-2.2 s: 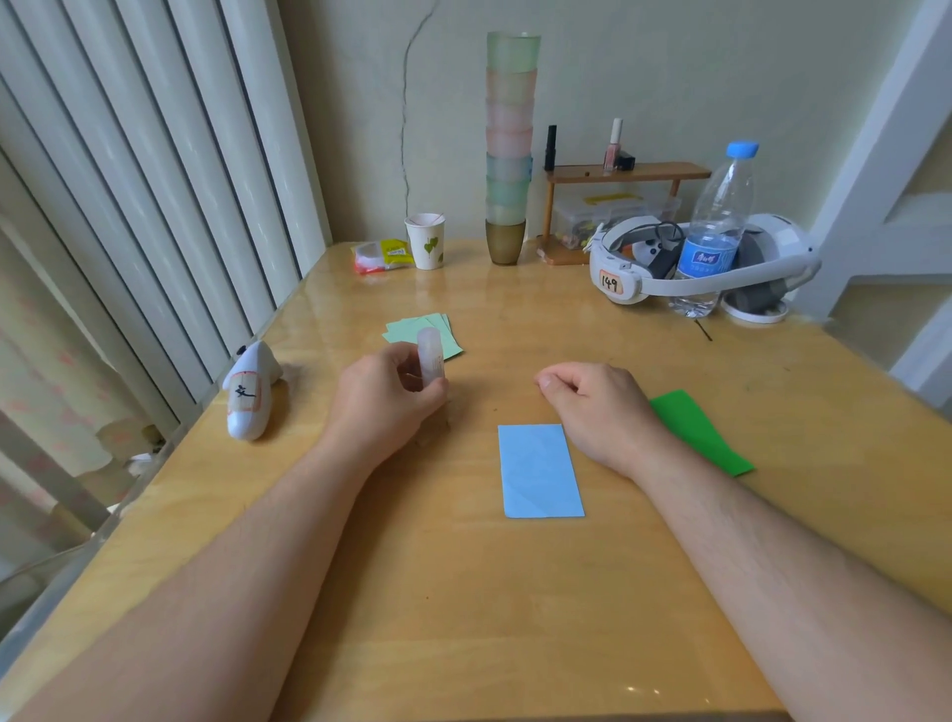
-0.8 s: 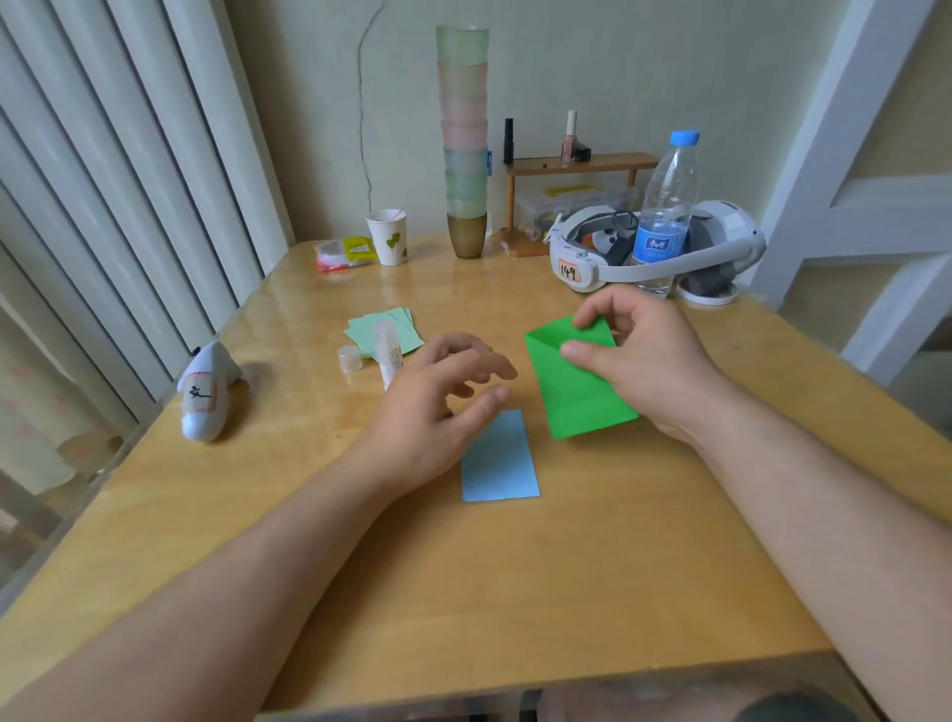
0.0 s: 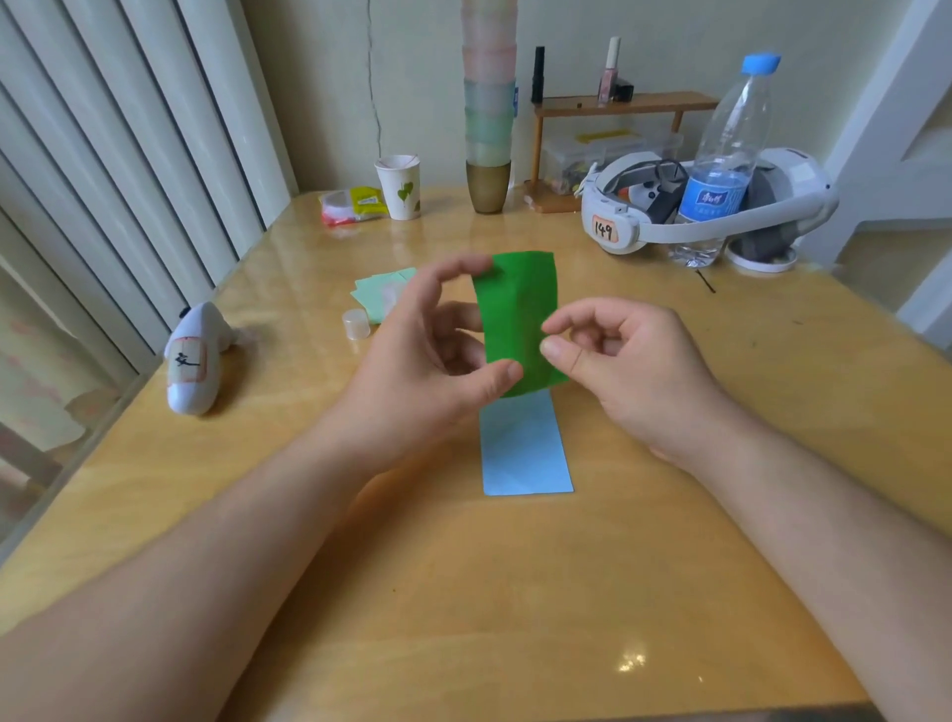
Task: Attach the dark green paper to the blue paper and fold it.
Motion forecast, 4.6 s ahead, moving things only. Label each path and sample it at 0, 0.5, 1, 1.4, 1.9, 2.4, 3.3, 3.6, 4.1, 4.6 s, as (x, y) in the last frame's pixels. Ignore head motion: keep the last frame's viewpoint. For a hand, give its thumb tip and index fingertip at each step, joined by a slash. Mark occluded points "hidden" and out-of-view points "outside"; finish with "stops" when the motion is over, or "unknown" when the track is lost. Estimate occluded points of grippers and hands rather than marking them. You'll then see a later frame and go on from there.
dark green paper: (519, 323) (550, 347) (521, 389) (519, 405) (520, 414) (523, 420) (519, 423) stops
left hand: (519, 373)/(495, 274) (501, 352)/(488, 291) (504, 422)/(519, 381) (485, 458)/(505, 409) (484, 464)/(503, 409) (497, 473)/(512, 380) (488, 469)/(511, 377) (498, 471)/(512, 373) (508, 423)/(493, 412) (503, 476)/(478, 430)
right hand: (544, 345)/(545, 331) (553, 343)/(517, 346) (547, 433)/(524, 384) (542, 453)/(523, 392) (541, 471)/(538, 416) (542, 482)/(545, 405) (540, 489)/(552, 403) (539, 492)/(552, 404) (541, 490)/(537, 412) (540, 487)/(550, 433)

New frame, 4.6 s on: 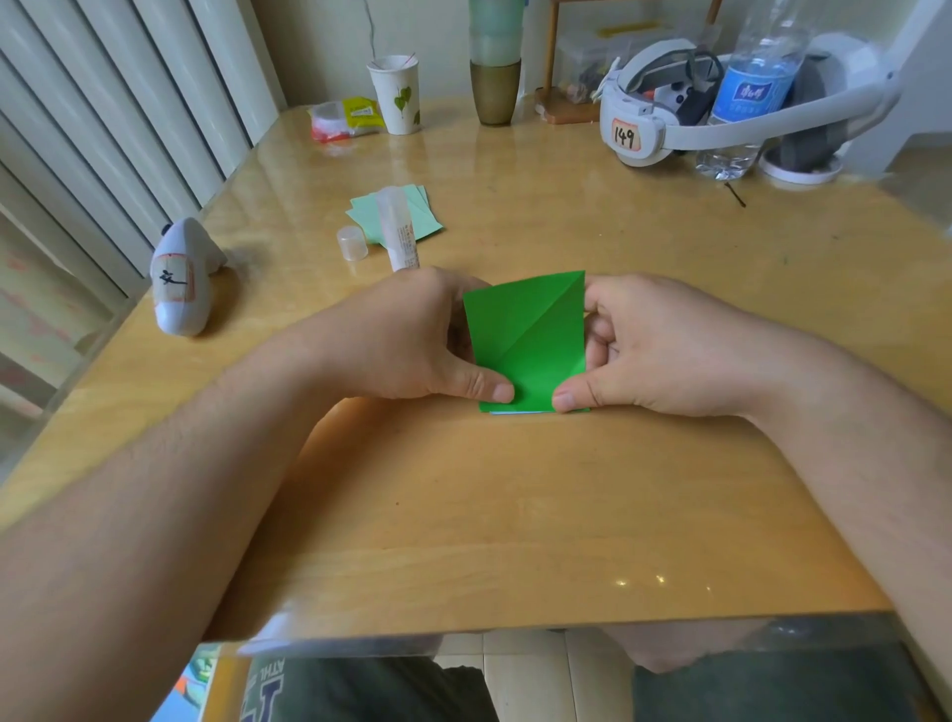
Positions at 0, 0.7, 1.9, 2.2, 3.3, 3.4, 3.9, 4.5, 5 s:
dark green paper: (528, 344) (525, 343) (529, 354) (533, 356) (534, 365) (536, 362) (532, 349) stops
left hand: (510, 395)/(483, 348) (512, 400)/(490, 343) (524, 403)/(481, 358) (522, 404)/(481, 361) (516, 397)/(486, 367) (510, 398)/(478, 371) (523, 386)/(498, 340) (505, 383)/(472, 360) (518, 376)/(502, 352)
right hand: (549, 406)/(560, 350) (545, 402)/(567, 349) (532, 400)/(552, 378) (522, 404)/(542, 374) (525, 402)/(541, 365) (533, 398)/(543, 362) (523, 392)/(534, 340) (537, 382)/(558, 359) (524, 381)/(544, 352)

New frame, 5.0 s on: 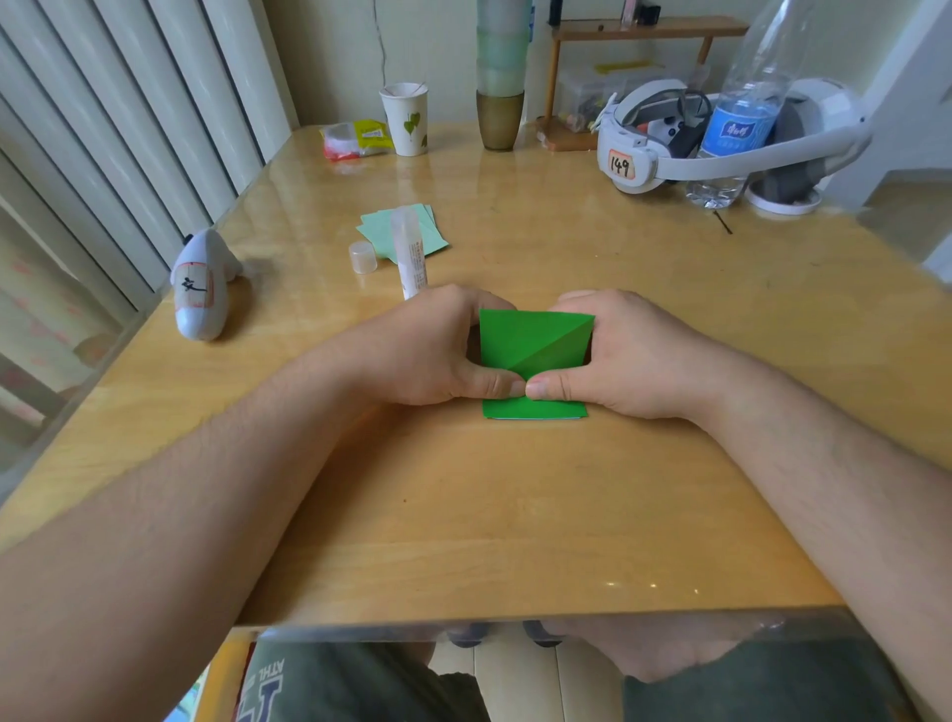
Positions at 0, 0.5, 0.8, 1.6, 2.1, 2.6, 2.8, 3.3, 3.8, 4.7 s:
left hand: (519, 385)/(503, 362) (502, 387)/(482, 366) (502, 386)/(491, 362) (526, 388)/(504, 351) (503, 384)/(477, 362) (517, 381)/(501, 356) (516, 381)/(501, 360) (501, 376)/(483, 356) (513, 371)/(508, 355) (515, 360)/(507, 341)
right hand: (524, 390)/(543, 363) (555, 401)/(529, 354) (560, 415)/(534, 357) (521, 378)/(541, 354) (542, 381)/(555, 357) (522, 377)/(545, 356) (525, 378)/(544, 359) (541, 375)/(560, 356) (526, 373)/(553, 355) (519, 365)/(551, 347)

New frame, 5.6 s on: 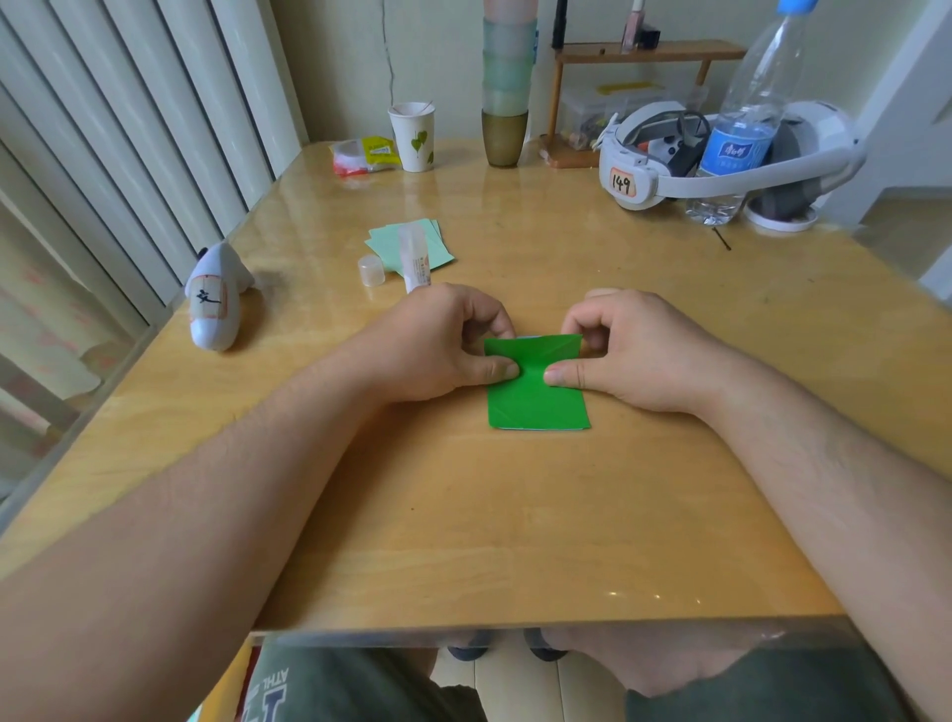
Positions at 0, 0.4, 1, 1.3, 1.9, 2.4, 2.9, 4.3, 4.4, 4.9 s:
left hand: (511, 368)/(506, 353) (521, 362)/(513, 346) (508, 354)/(497, 339) (524, 350)/(512, 336) (508, 348)/(497, 336) (524, 349)/(514, 334) (507, 343)/(499, 336) (511, 336)/(507, 329) (518, 331)/(511, 327) (513, 327)/(504, 325)
right hand: (542, 374)/(567, 360) (525, 371)/(552, 356) (542, 361)/(565, 351) (508, 367)/(534, 345) (539, 358)/(566, 341) (523, 354)/(551, 341) (541, 350)/(564, 339) (538, 341)/(559, 338) (527, 340)/(550, 337) (534, 336)/(556, 334)

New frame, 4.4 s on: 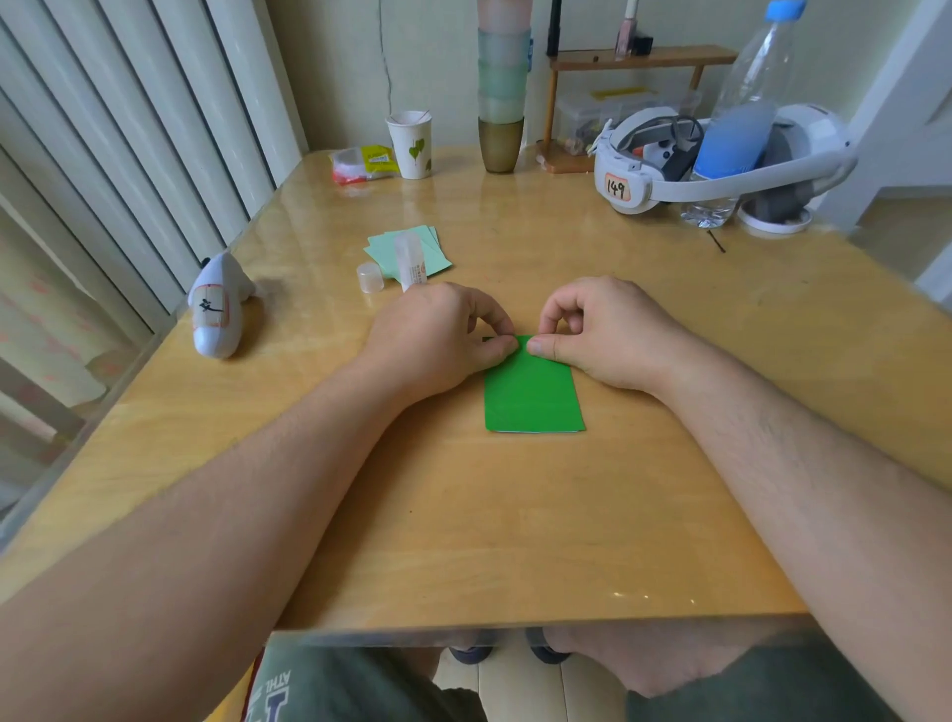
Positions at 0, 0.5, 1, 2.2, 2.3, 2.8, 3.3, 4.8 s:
dark green paper: (531, 386) (532, 386) (531, 387) (532, 387) (532, 386) (532, 384) (531, 384) (564, 297)
left hand: (514, 336)/(507, 332) (509, 332)/(501, 329) (518, 327)/(509, 327) (504, 349)/(511, 335) (505, 381)/(513, 352) (496, 423)/(509, 386) (499, 350)/(540, 328) (537, 287)/(509, 217)
right hand: (523, 344)/(546, 341) (530, 340)/(552, 338) (520, 335)/(544, 334) (549, 357)/(565, 346) (555, 382)/(572, 358) (553, 323)/(578, 339) (584, 239)/(568, 265) (579, 240)/(552, 255)

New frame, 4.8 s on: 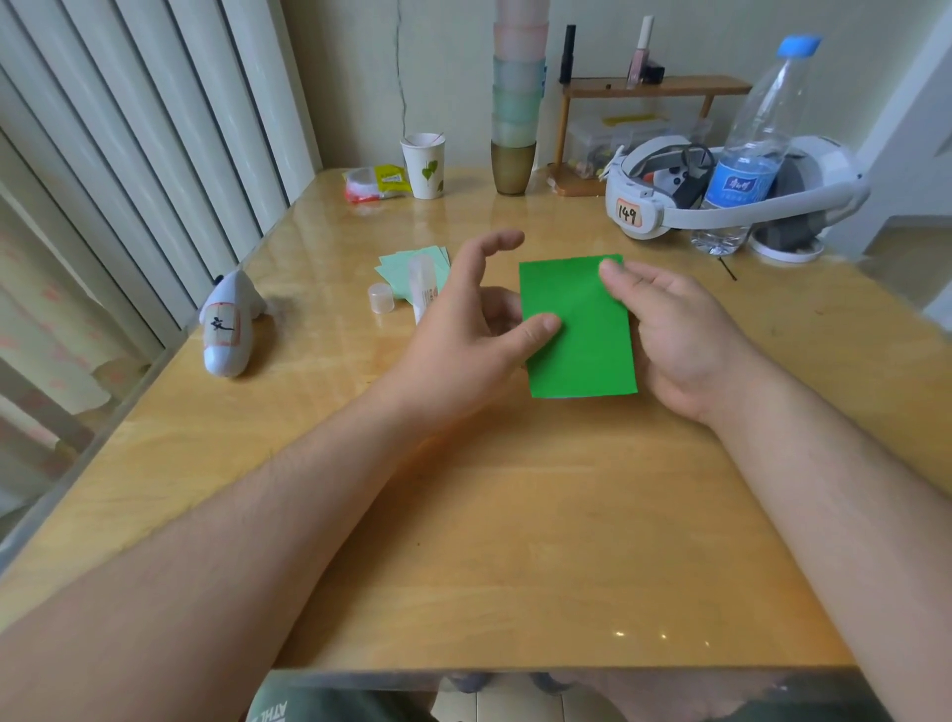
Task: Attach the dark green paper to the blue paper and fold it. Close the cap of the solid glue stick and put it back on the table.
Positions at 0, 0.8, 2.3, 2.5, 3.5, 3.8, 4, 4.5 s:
dark green paper: (579, 327) (542, 254) (414, 259) stops
translucent white glue stick: (422, 287) (422, 287) (422, 287) (422, 287) (545, 233) (535, 230) (535, 229) (538, 240)
left hand: (552, 317)/(524, 246) (532, 329)/(529, 231) (375, 240)/(387, 245) (388, 301)/(408, 259) (527, 232)/(539, 224) (523, 234)/(537, 230) (527, 227)/(534, 227) (535, 247)/(538, 242)
right hand: (593, 269)/(565, 283) (575, 273)/(563, 283) (460, 258)/(444, 246) (480, 291)/(447, 278) (599, 237)/(560, 309) (579, 240)/(556, 305) (542, 277)/(558, 288) (581, 252)/(547, 287)

